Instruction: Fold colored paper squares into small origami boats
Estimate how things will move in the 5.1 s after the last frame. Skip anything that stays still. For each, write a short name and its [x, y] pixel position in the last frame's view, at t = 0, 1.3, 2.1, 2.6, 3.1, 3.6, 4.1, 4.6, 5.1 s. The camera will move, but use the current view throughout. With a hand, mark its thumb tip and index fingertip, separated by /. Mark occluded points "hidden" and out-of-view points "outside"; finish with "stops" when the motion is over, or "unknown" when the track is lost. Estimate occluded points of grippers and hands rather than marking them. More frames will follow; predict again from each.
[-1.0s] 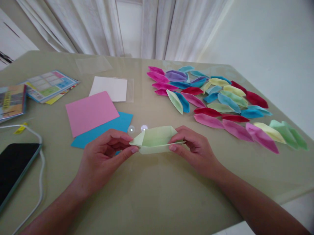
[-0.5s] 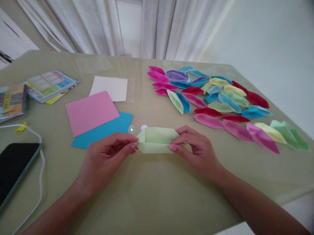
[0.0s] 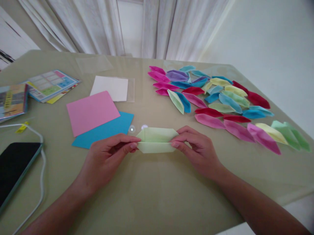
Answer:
light green origami boat: [156, 140] [153, 130] [153, 142] [153, 143] [155, 143] [154, 146] [152, 152] [152, 153] [152, 144]
left hand: [137, 143]/[139, 142] [142, 153]/[148, 142] [135, 145]/[140, 144] [137, 145]/[142, 142] [141, 149]/[141, 144] [138, 146]/[140, 147] [140, 148]/[141, 143] [139, 150]/[141, 148] [142, 152]/[143, 148]
right hand: [172, 143]/[171, 145] [167, 153]/[168, 134] [173, 141]/[168, 142] [174, 141]/[167, 142] [174, 140]/[167, 140] [172, 141]/[165, 141] [171, 145]/[163, 144] [167, 151]/[160, 148] [169, 144]/[162, 141]

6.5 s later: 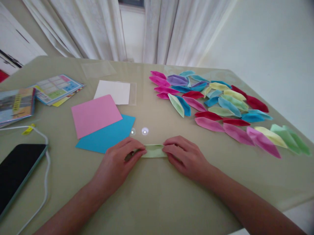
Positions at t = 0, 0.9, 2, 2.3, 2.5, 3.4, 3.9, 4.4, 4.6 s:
light green origami boat: [155, 151] [152, 150] [156, 155] [160, 155] [160, 154] [159, 155] [163, 156] [166, 165] [170, 187]
left hand: [144, 151]/[145, 151] [140, 154]/[146, 151] [145, 161]/[149, 164] [142, 163]/[151, 166] [144, 164]/[149, 160] [145, 159]/[150, 157] [142, 159]/[144, 161] [141, 163]/[148, 167] [152, 179]/[161, 181]
right hand: [168, 151]/[163, 152] [167, 153]/[162, 152] [168, 154]/[169, 155] [171, 148]/[171, 151] [171, 147]/[173, 150] [168, 157]/[171, 153] [175, 162]/[175, 158] [187, 176]/[181, 163] [180, 195]/[175, 172]

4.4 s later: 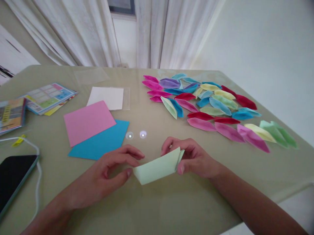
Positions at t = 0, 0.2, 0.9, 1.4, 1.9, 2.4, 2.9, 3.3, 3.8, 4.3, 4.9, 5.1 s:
light green origami boat: [158, 167] [163, 190] [158, 205] [161, 208] [165, 203] [162, 188] [169, 177] [171, 173] [165, 182] [167, 179] [155, 161] [148, 153]
left hand: [134, 167]/[142, 171] [144, 182]/[155, 183] [156, 187]/[152, 202] [157, 190]/[153, 204] [158, 194]/[153, 192] [157, 180]/[159, 176] [154, 176]/[159, 167] [153, 173]/[157, 170] [155, 178]/[155, 179] [158, 180]/[156, 178] [145, 161]/[143, 154] [141, 156]/[137, 152]
right hand: [177, 176]/[172, 164] [171, 196]/[167, 174] [163, 205]/[163, 183] [159, 196]/[159, 185] [160, 199]/[161, 184] [155, 192]/[160, 183] [158, 176]/[156, 177] [157, 174]/[156, 173] [158, 180]/[159, 181] [158, 182]/[160, 182] [158, 167]/[158, 168] [159, 161]/[160, 161]

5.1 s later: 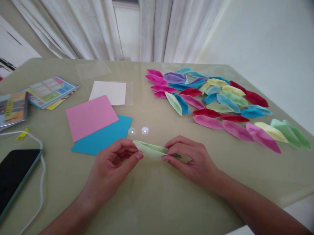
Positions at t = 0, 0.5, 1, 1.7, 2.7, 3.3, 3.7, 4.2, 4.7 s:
light green origami boat: [153, 151] [154, 151] [158, 155] [157, 163] [199, 82] [199, 89] stops
blue paper square: [104, 135] [104, 135] [104, 135] [104, 135] [109, 135] [125, 135] [136, 142] [144, 154] [139, 145]
left hand: [145, 153]/[141, 149] [142, 151]/[138, 148] [150, 159]/[154, 159] [146, 167]/[145, 166] [132, 142]/[136, 133] [141, 149]/[146, 140] [147, 159]/[154, 154] [105, 129]/[101, 120] [100, 127]/[101, 126]
right hand: [164, 159]/[165, 159] [170, 153]/[175, 142] [170, 149]/[168, 161] [178, 158]/[176, 151] [206, 94]/[207, 90] [199, 96]/[200, 90] [156, 161]/[152, 136] [156, 168]/[154, 154] [157, 166]/[153, 145]

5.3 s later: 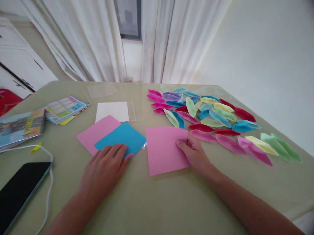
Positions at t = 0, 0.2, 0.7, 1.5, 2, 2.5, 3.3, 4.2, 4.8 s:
pink paper square: [168, 150] [165, 163] [151, 156] [155, 159] [154, 164] [155, 167] [157, 187] [160, 191] [161, 191]
left hand: [130, 155]/[128, 148] [132, 157]/[132, 141] [133, 161]/[140, 155] [141, 166]/[144, 149] [142, 168]/[143, 156] [143, 167]/[147, 160] [157, 188]/[158, 191] [161, 191]/[155, 205] [161, 192]/[158, 205]
right hand: [177, 140]/[173, 137] [172, 145]/[168, 140] [165, 171]/[162, 142] [165, 167]/[167, 167] [164, 165]/[162, 155] [164, 168]/[161, 155] [167, 166]/[165, 158] [166, 166]/[163, 160] [165, 167]/[163, 160]

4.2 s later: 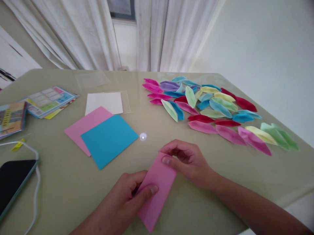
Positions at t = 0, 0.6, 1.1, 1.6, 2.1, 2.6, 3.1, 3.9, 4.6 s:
pink paper square: [156, 189] [157, 188] [157, 188] [156, 191] [152, 185] [152, 198] [153, 196] [135, 165] [151, 167]
left hand: [158, 185]/[152, 198] [159, 187]/[155, 199] [159, 188]/[155, 200] [158, 181]/[153, 198] [153, 171]/[154, 185] [149, 171]/[151, 186] [145, 165]/[151, 173] [110, 141]/[110, 144] [115, 144]/[118, 147]
right hand: [163, 160]/[160, 154] [163, 161]/[160, 154] [163, 161]/[160, 154] [163, 160]/[160, 154] [162, 159]/[166, 166] [158, 165]/[169, 178] [155, 170]/[164, 182] [160, 164]/[167, 179] [159, 160]/[163, 166]

